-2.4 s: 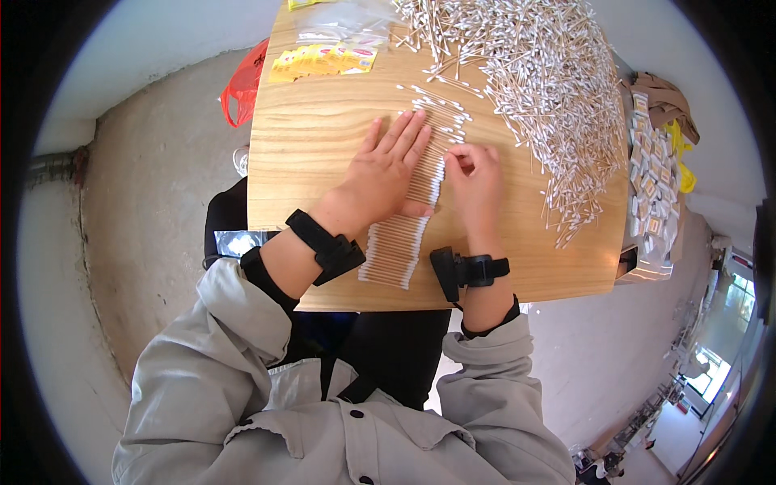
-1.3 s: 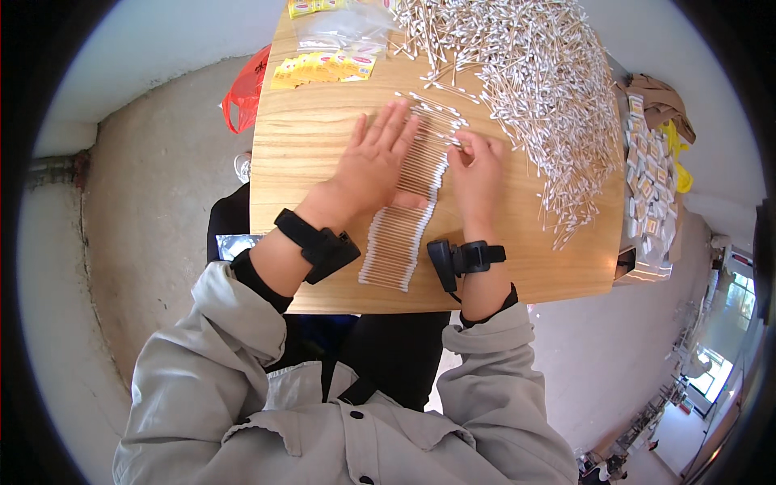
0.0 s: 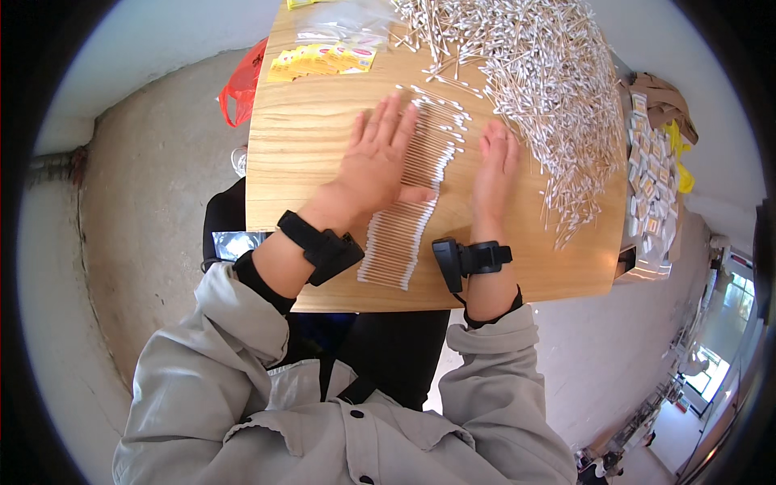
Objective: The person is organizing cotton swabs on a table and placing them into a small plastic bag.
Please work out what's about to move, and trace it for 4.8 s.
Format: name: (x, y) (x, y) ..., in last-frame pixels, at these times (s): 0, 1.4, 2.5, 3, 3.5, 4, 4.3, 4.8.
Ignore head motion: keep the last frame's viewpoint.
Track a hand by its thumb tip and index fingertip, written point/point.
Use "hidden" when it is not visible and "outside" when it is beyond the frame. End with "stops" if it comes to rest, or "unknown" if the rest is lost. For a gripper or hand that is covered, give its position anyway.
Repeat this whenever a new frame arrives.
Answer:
left hand: (430, 201)/(411, 109) (434, 178)/(414, 87) (421, 215)/(398, 114) (432, 234)/(430, 141) (408, 252)/(384, 152) (379, 298)/(348, 205) (382, 299)/(359, 209) (388, 310)/(383, 231)
right hand: (492, 130)/(486, 125) (505, 101)/(488, 89) (484, 130)/(475, 112) (510, 168)/(489, 142) (470, 179)/(464, 153) (480, 249)/(468, 212) (434, 249)/(431, 213) (465, 252)/(460, 220)

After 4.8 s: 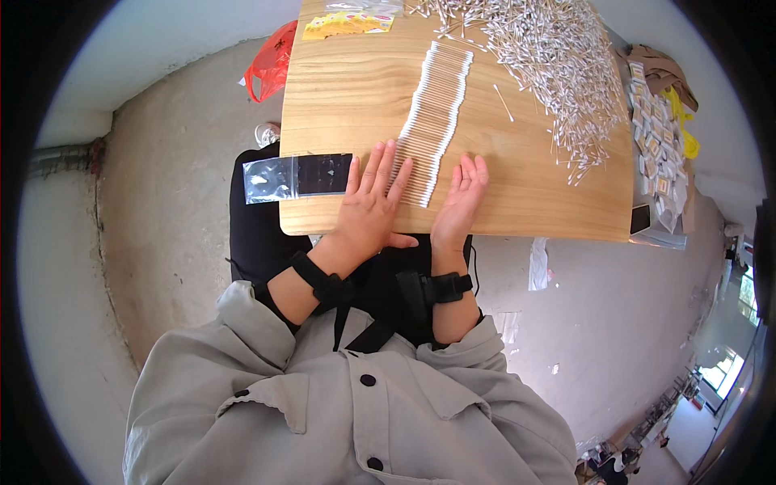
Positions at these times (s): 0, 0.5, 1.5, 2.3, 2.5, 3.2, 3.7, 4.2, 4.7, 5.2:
clear plastic bag with black insert: (297, 177) (297, 177) (297, 177) (297, 177) (297, 177) (297, 177) (297, 177) (297, 177) (297, 177) (272, 173)
long row of cotton swabs: (433, 124) (435, 126) (437, 104) stops
small bunch of cotton swabs: hidden hidden (418, 192) (408, 195) (409, 193) (412, 191) (390, 189) (348, 172) (343, 173) (335, 171)
left hand: (413, 243)/(408, 158) (412, 244)/(410, 163) (413, 252)/(405, 168) (403, 253)/(390, 173) (404, 250)/(394, 173) (401, 253)/(397, 172) (391, 250)/(378, 173) (370, 230)/(333, 161) (373, 230)/(336, 157) (308, 186)/(292, 174)
right hand: (485, 176)/(477, 155) (486, 172)/(477, 154) (460, 163)/(458, 158) (440, 179)/(447, 164) (428, 178)/(431, 173) (454, 174)/(441, 155) (411, 177)/(408, 152) (372, 137)/(367, 128) (355, 139)/(357, 115) (351, 137)/(346, 118)

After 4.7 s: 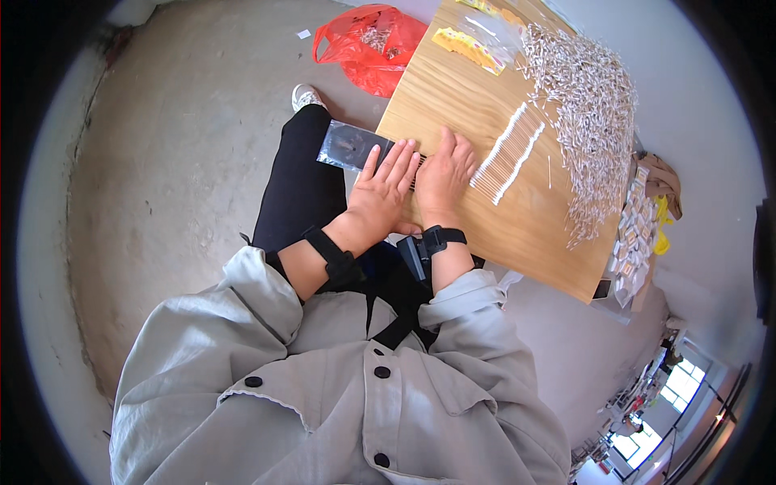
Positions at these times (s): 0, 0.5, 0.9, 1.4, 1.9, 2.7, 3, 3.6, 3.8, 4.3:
clear plastic bag with black insert: (352, 147) (356, 143) (335, 144) (349, 146) (369, 157) (377, 168) (379, 178) (386, 187) (384, 188) (379, 188)
small bunch of cotton swabs: (412, 172) (402, 167) (405, 166) (394, 159) (377, 159) (378, 160) (371, 163) (378, 166) (375, 168) (371, 168)
left hand: (417, 232)/(414, 156) (381, 171)/(374, 153) (382, 156)/(373, 145) (378, 154)/(373, 145) (356, 131)/(359, 137) (359, 137)/(354, 144) (334, 133)/(342, 141) (328, 127)/(347, 131) (328, 129)/(344, 134) (324, 131)/(340, 134)
right hand: (433, 148)/(445, 130) (431, 145)/(435, 127) (433, 144)/(435, 127) (416, 135)/(421, 117) (410, 138)/(411, 116) (420, 149)/(421, 134) (438, 117)/(448, 109) (495, 73)/(510, 78) (493, 79)/(509, 78) (490, 85)/(503, 78)

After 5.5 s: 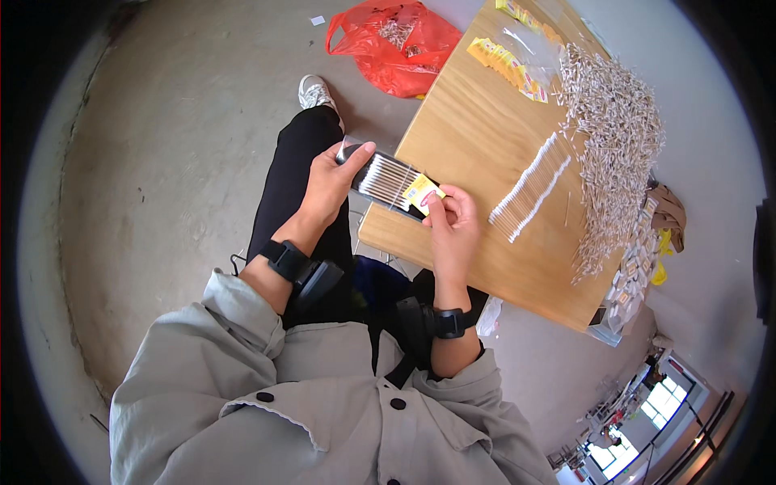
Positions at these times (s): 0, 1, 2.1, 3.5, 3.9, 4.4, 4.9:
yellow paper label: (422, 193) (411, 192) (394, 184) stops
small bunch of cotton swabs: hidden hidden hidden (502, 225) (502, 232) (497, 236) (492, 239)
left hand: (370, 145)/(370, 155) (372, 147)/(372, 158) (374, 146)/(372, 158) (478, 266)/(507, 211) (481, 270)/(510, 212) unknown
right hand: (434, 194)/(441, 186) (421, 196)/(426, 183) (405, 185)/(421, 169) (531, 264)/(525, 245) (547, 258)/(538, 234) (526, 231)/(534, 223) (539, 230)/(536, 218)

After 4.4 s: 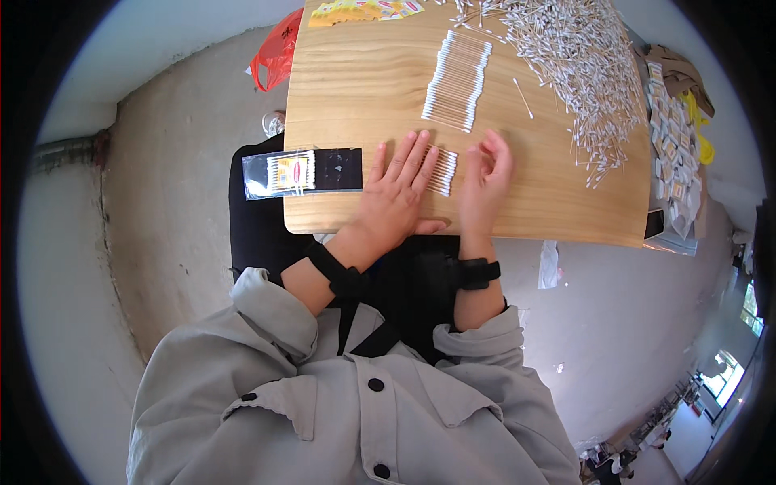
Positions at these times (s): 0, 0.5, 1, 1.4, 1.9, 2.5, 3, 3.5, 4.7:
clear plastic bag with black insert: (302, 172) (302, 172) (302, 172) (302, 172) (302, 172) (302, 172) (319, 168) (331, 168) (334, 168)
yellow paper label: (292, 172) (292, 172) (292, 172) (292, 172) (292, 172) (292, 172) (299, 171) (315, 170) (318, 170)
small bunch of cotton swabs: (443, 169) (441, 175) (425, 177) (425, 176) (398, 170) (363, 169) (352, 168) (353, 169) (334, 170)
right hand: (473, 147)/(485, 135) (492, 139)/(491, 129) (447, 157)/(458, 136) (444, 157)/(444, 150) (429, 146)/(421, 125) (395, 138)/(394, 101) (379, 137)/(369, 108) (378, 133)/(370, 110) (353, 137)/(359, 114)

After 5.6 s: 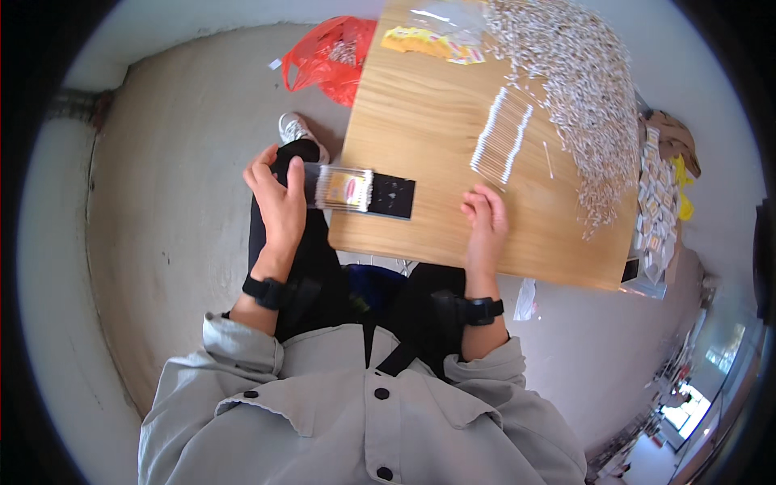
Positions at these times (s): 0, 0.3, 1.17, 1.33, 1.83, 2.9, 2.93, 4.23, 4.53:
clear plastic bag with black insert: (354, 190) (327, 186) (327, 186) (327, 186) (327, 186) (327, 186) (327, 186) (350, 188) (348, 188)
small bunch of cotton swabs: hidden hidden (485, 171) (484, 177) (467, 208) (405, 196) (404, 196) (388, 194) (382, 193)
left hand: (301, 162)/(282, 146) (454, 216)/(463, 160) (487, 207)/(483, 147) (485, 213)/(481, 152) (459, 245)/(464, 182) (412, 241)/(394, 177) (410, 241)/(389, 177) (319, 160)/(323, 167) (318, 160)/(321, 167)
right hand: (478, 194)/(474, 185) (509, 191)/(501, 184) (525, 205)/(512, 194) (527, 206)/(514, 194) (526, 204)/(514, 179) (438, 177)/(424, 157) (433, 175)/(419, 156) (419, 165)/(412, 140) (408, 164)/(404, 141)

